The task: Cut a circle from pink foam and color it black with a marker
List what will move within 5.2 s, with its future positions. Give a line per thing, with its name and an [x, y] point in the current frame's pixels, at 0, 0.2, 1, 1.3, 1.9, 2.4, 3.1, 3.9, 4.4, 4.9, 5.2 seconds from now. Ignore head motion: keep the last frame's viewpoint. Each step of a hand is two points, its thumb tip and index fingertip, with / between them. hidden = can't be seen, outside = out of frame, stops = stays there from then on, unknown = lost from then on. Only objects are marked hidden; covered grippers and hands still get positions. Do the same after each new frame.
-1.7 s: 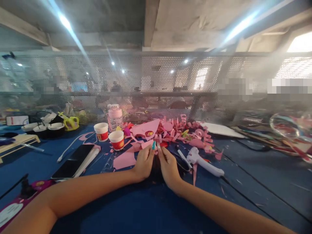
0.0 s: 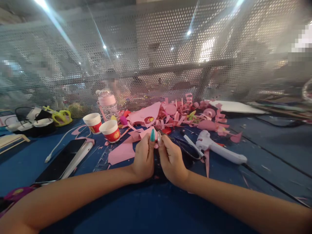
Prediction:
small square pink foam piece: [146, 133] [146, 133] [146, 133] [146, 133] [146, 133] [146, 133] [146, 133] [150, 138] [134, 116] [131, 111] [123, 102]
left hand: [153, 138]/[158, 142] [154, 137]/[157, 137] [159, 135]/[159, 131] [157, 135]/[153, 126] [151, 121]/[148, 127] [98, 139]/[99, 137] [98, 131]/[99, 131] [143, 145]/[155, 131] [136, 124]/[145, 119] [130, 109]/[132, 100] [123, 104]/[123, 97]
right hand: [159, 141]/[160, 151] [163, 135]/[164, 145] [174, 128]/[165, 138] [171, 129]/[165, 140] [171, 129]/[164, 143] [167, 130]/[162, 145] [160, 133]/[160, 148] [142, 164]/[147, 172] [150, 149]/[151, 151] [158, 124]/[158, 122] [161, 124]/[161, 124]

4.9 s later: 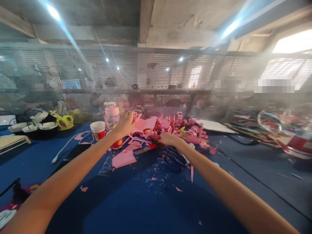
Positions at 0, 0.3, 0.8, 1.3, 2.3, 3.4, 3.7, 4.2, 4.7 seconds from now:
small square pink foam piece: [138, 124] [134, 117] [139, 141] stops
left hand: [134, 121]/[136, 114] [128, 116]/[128, 111] [140, 131]/[140, 124] [148, 147]/[149, 141] [148, 130]/[147, 127] [144, 125]/[143, 122] [144, 123]/[142, 121] [145, 127]/[151, 124] [138, 112]/[142, 109]
right hand: [154, 135]/[154, 134] [157, 136]/[157, 136] [163, 129]/[169, 130] [166, 133]/[171, 134] [172, 136]/[174, 135] [171, 133]/[170, 130] [169, 125]/[169, 123] [160, 134]/[161, 124] [165, 129]/[160, 126]

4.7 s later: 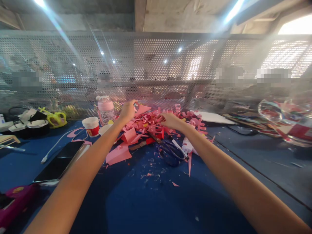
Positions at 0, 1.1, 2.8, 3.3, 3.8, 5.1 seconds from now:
large pink foam sheet with curved cutouts: [142, 110] [158, 119] [143, 115] [136, 114] [142, 115] [144, 120]
left hand: [133, 106]/[137, 102] [151, 126]/[157, 122] [144, 128]/[144, 125] [144, 123]/[144, 120] [142, 121]/[141, 118] [145, 105]/[144, 110]
right hand: [162, 123]/[157, 119] [163, 131]/[159, 132] [153, 132]/[153, 130] [155, 131]/[156, 130] [154, 123]/[155, 123] [159, 120]/[160, 120]

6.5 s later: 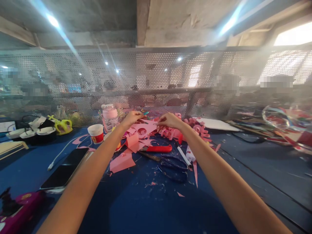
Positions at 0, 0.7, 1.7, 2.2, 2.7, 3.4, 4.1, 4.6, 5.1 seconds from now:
large pink foam sheet with curved cutouts: [146, 127] [139, 124] [154, 123] [154, 127] [154, 125] [152, 153] [158, 188] [164, 222] [162, 208]
left hand: [147, 113]/[146, 117] [149, 126]/[148, 124] [147, 118]/[150, 120] [146, 126]/[146, 128] [146, 112]/[147, 114] [145, 146]/[139, 132] [147, 187]/[146, 170] [175, 224]/[167, 185] outside/[180, 191]

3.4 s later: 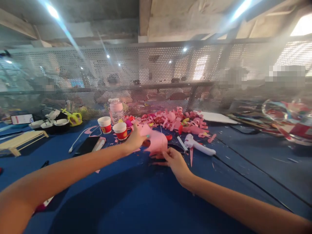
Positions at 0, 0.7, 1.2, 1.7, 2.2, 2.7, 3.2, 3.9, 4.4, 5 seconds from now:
large pink foam sheet with curved cutouts: [155, 140] [159, 166] [164, 187] [163, 179] [157, 174] [158, 173] [168, 178] [172, 180] [164, 180] [163, 176]
left hand: [149, 134]/[143, 123] [151, 164]/[150, 153] [172, 187]/[167, 164] [190, 203]/[178, 168] [175, 189]/[180, 170] [182, 197]/[171, 161] [175, 186]/[169, 152] [165, 152]/[166, 143] [165, 150]/[165, 141] [152, 138]/[165, 141]
right hand: [161, 144]/[164, 151] [158, 137]/[161, 140] [164, 143]/[161, 143] [156, 146]/[154, 148] [154, 146]/[151, 148] [159, 141]/[154, 142] [164, 135]/[163, 136] [169, 137]/[169, 141] [166, 141]/[170, 140] [165, 142]/[172, 141]

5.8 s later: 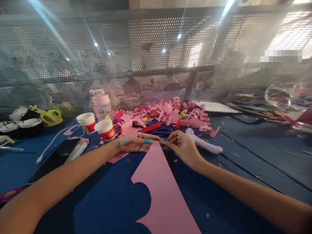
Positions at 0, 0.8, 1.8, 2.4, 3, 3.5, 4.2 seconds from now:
large pink foam sheet with curved cutouts: [161, 187] [164, 188] [165, 161] [148, 168] [143, 180] [142, 184] [141, 176]
left hand: [146, 142]/[159, 138] [143, 125]/[159, 137] [145, 131]/[154, 125] [150, 177]/[152, 155] [155, 167]/[149, 146] [159, 158]/[149, 146] [157, 159]/[160, 134]
right hand: [163, 141]/[170, 139] [165, 138]/[170, 139] [179, 128]/[178, 136] [178, 128]/[179, 136] [177, 129]/[176, 134] [164, 140]/[167, 139] [163, 141]/[168, 140]

